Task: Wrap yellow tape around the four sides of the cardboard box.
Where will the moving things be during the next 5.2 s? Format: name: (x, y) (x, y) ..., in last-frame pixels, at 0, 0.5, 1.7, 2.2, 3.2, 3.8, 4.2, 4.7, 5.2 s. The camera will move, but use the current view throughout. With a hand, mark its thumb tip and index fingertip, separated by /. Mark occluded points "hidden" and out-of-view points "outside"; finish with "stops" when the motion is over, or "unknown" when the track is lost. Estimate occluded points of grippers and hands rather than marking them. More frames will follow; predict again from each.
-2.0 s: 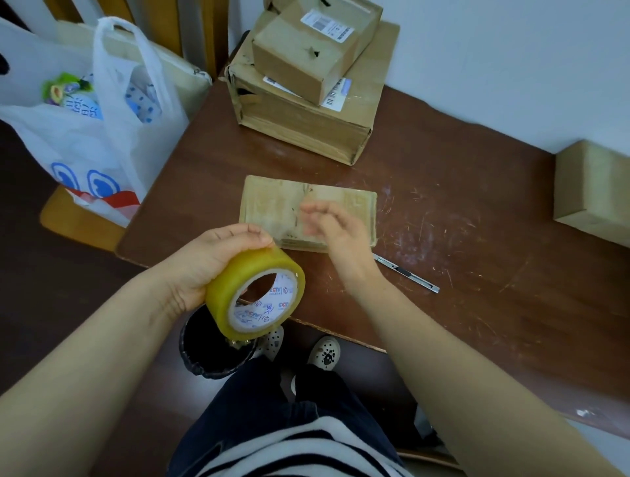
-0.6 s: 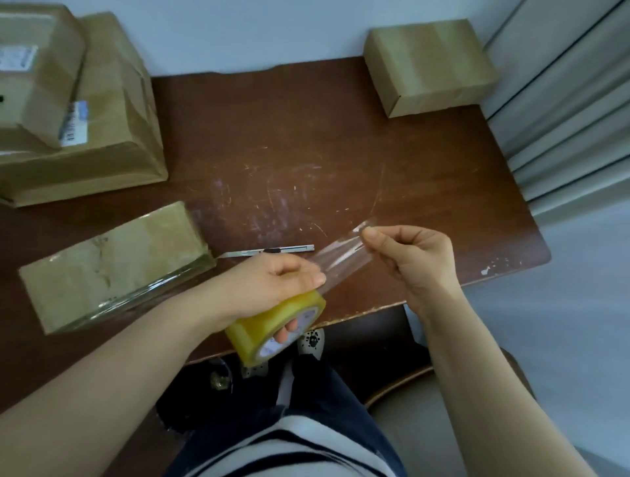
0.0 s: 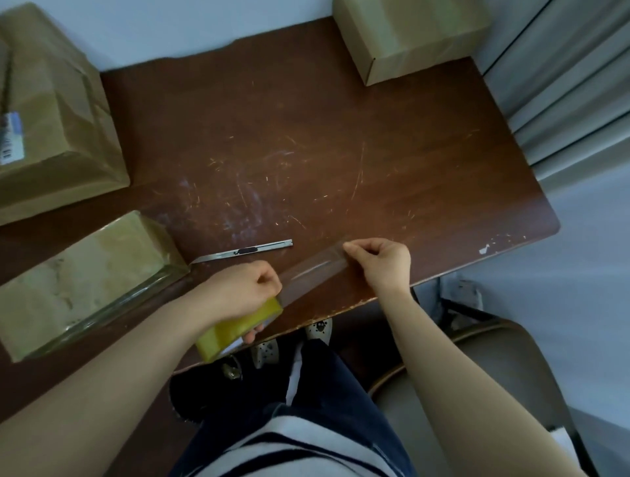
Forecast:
yellow tape roll: (239, 329) (249, 321) (251, 322) (250, 320) (249, 317) (229, 311) (236, 299) (214, 274) (272, 240)
silver utility knife: (243, 251) (243, 251) (329, 244) (325, 279) (353, 270) (366, 211) (385, 225) stops
left hand: (282, 282)/(281, 292) (277, 281)/(271, 310) (278, 280)/(272, 299) (279, 276)/(276, 289) (280, 277)/(276, 288) (262, 267)/(265, 277) (275, 256)/(275, 260) (265, 238)/(255, 239) (277, 231)/(262, 222)
right hand: (344, 241)/(348, 247) (340, 248)/(365, 232) (333, 236)/(324, 251) (325, 274)/(331, 279) (338, 237)/(329, 250) (358, 203)/(358, 199) (296, 228)/(300, 242) (286, 229)/(293, 227) (300, 210)/(303, 183)

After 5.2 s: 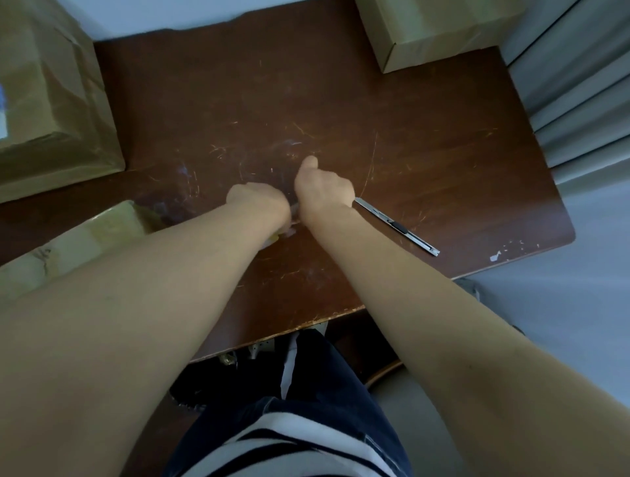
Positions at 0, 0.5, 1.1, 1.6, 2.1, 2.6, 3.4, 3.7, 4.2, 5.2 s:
yellow tape roll: (275, 236) (240, 244) (234, 233) stops
short strip of clear tape: (320, 258) (320, 258) (320, 258) (320, 258) (320, 258) (320, 258) (338, 283) (334, 293) (297, 324) (2, 320)
left hand: (280, 227)/(264, 215) (288, 219)/(263, 216) (298, 277)/(313, 244) (334, 262)/(336, 228) (346, 256)/(351, 223) (348, 245)/(349, 240) (326, 272)/(331, 242) (325, 270)/(324, 269) (293, 310)/(308, 295) (38, 332)/outside
right hand: (306, 205)/(309, 177) (350, 260)/(347, 251) (358, 232)/(358, 229) (357, 246)/(356, 245) (384, 240)/(380, 229) (356, 257)/(354, 223) (350, 276)/(353, 258) (348, 284)/(352, 278) (324, 285)/(333, 261) (46, 265)/(23, 252)

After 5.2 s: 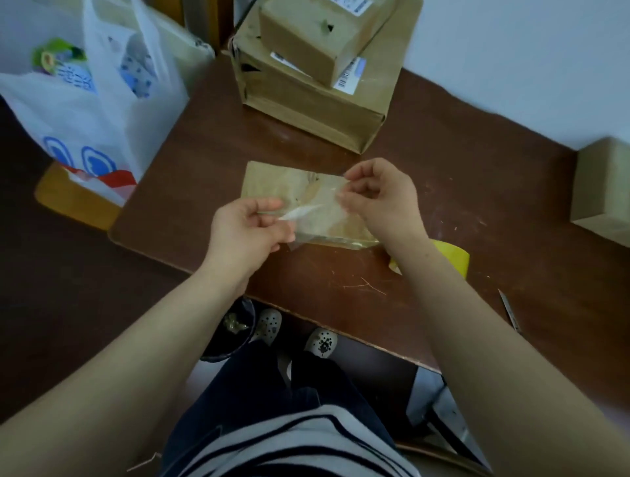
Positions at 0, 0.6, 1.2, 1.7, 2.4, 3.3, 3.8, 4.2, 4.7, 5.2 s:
short strip of clear tape: (313, 213) (306, 196) (304, 192) (312, 192) (307, 199) (307, 199) (307, 199) (307, 199) (307, 199) hidden
left hand: (295, 231)/(285, 203) (293, 196)/(275, 188) (295, 194)/(275, 186) (294, 195)/(267, 178) (294, 202)/(258, 182) (331, 244)/(325, 167) (285, 252)/(308, 194) (267, 277)/(293, 218) (283, 277)/(303, 214) (306, 245)/(315, 178)
right hand: (339, 194)/(348, 181) (327, 168)/(325, 146) (322, 164)/(317, 141) (348, 152)/(340, 143) (310, 180)/(309, 169) (346, 168)/(338, 148) (340, 170)/(341, 179) stops

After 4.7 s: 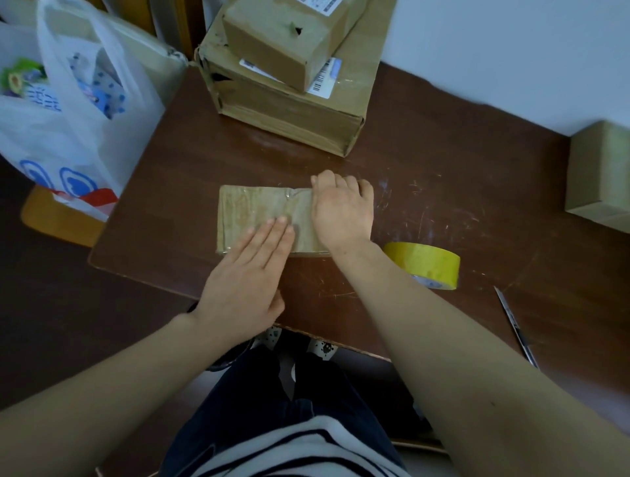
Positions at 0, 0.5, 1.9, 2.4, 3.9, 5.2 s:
yellow tape roll: (423, 266) (423, 266) (483, 293) (492, 311) (321, 316) (289, 294)
left hand: (269, 293)/(284, 227) (291, 259)/(293, 190) (443, 303)/(462, 263) (437, 319)/(474, 277) (339, 178)/(334, 171) (321, 170)/(320, 164)
right hand: (320, 179)/(324, 187) (318, 179)/(323, 184) (456, 270)/(437, 279) (447, 280)/(447, 284) (300, 265)/(345, 224) (287, 266)/(324, 236)

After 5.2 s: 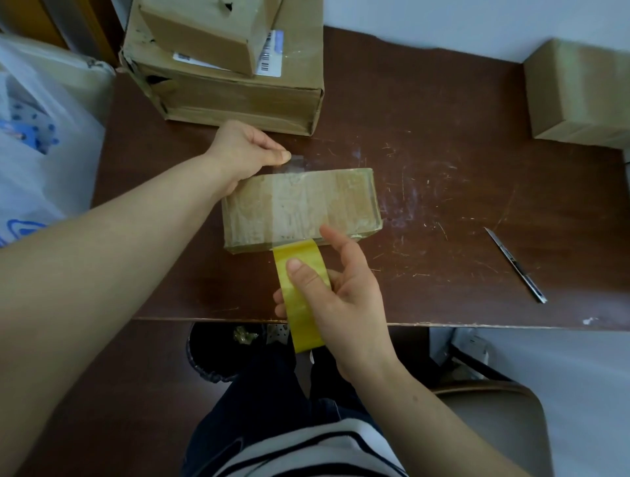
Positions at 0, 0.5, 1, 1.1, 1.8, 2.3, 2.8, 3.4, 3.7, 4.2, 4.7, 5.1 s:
yellow tape roll: (301, 295) (308, 294) (304, 285) (304, 285) (302, 282) (304, 286) (301, 233) (359, 332) (358, 336) (348, 308) stops
small oblong cardboard box: (301, 209) (301, 209) (301, 209) (301, 209) (301, 209) (303, 210) (281, 248) (299, 225) stops
left hand: (291, 155)/(289, 149) (287, 167)/(293, 168) (291, 147)/(291, 125) (306, 171)/(301, 156) (317, 204)/(299, 163) (257, 270)/(285, 178) (280, 253)/(284, 217) (292, 279)/(262, 203) (290, 279)/(259, 205) (323, 286)/(310, 190) (321, 282)/(331, 208) (326, 238)/(290, 178)
right hand: (287, 264)/(315, 223) (296, 262)/(318, 252) (291, 251)/(313, 242) (289, 251)/(311, 242) (287, 253)/(308, 242) (288, 258)/(307, 248) (279, 224)/(287, 174) (337, 286)/(348, 322) (325, 290)/(341, 319) (315, 271)/(326, 287) (314, 261)/(323, 284) (313, 260)/(322, 280)

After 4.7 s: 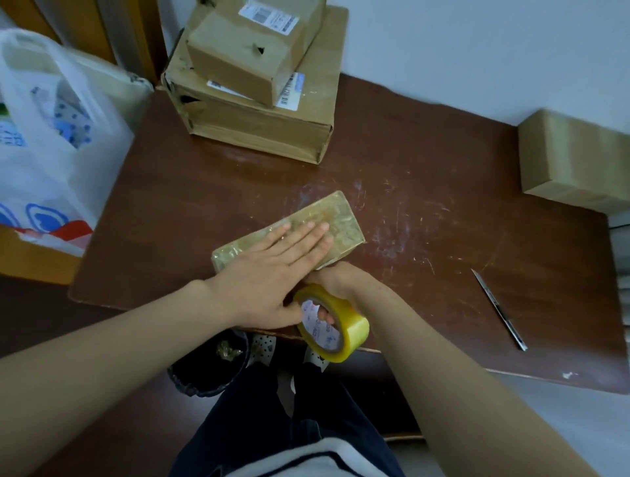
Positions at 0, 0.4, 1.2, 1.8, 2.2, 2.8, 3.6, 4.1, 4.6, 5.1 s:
yellow tape roll: (331, 323) (330, 322) (310, 264) (326, 346) (322, 331) (323, 334) (307, 262) (311, 301) (322, 314) (317, 326)
small oblong cardboard box: (290, 244) (290, 244) (283, 234) (287, 227) (287, 223) (287, 229) (289, 227) (295, 229) (295, 244) (300, 245)
left hand: (308, 295)/(326, 229) (317, 255)/(293, 197) (264, 236)/(271, 194) (271, 268)/(263, 198) (320, 222)/(281, 171) (272, 289)/(260, 190) (280, 291)/(277, 185) (274, 261)/(281, 184) (272, 252)/(285, 208) (312, 245)/(291, 194)
right hand: (305, 277)/(310, 300) (304, 277)/(310, 297) (301, 220)/(285, 235) (304, 301)/(309, 331) (296, 288)/(300, 313) (296, 288)/(299, 319) (276, 208)/(273, 241) (293, 270)/(294, 295) (296, 262)/(299, 301) (293, 278)/(295, 306)

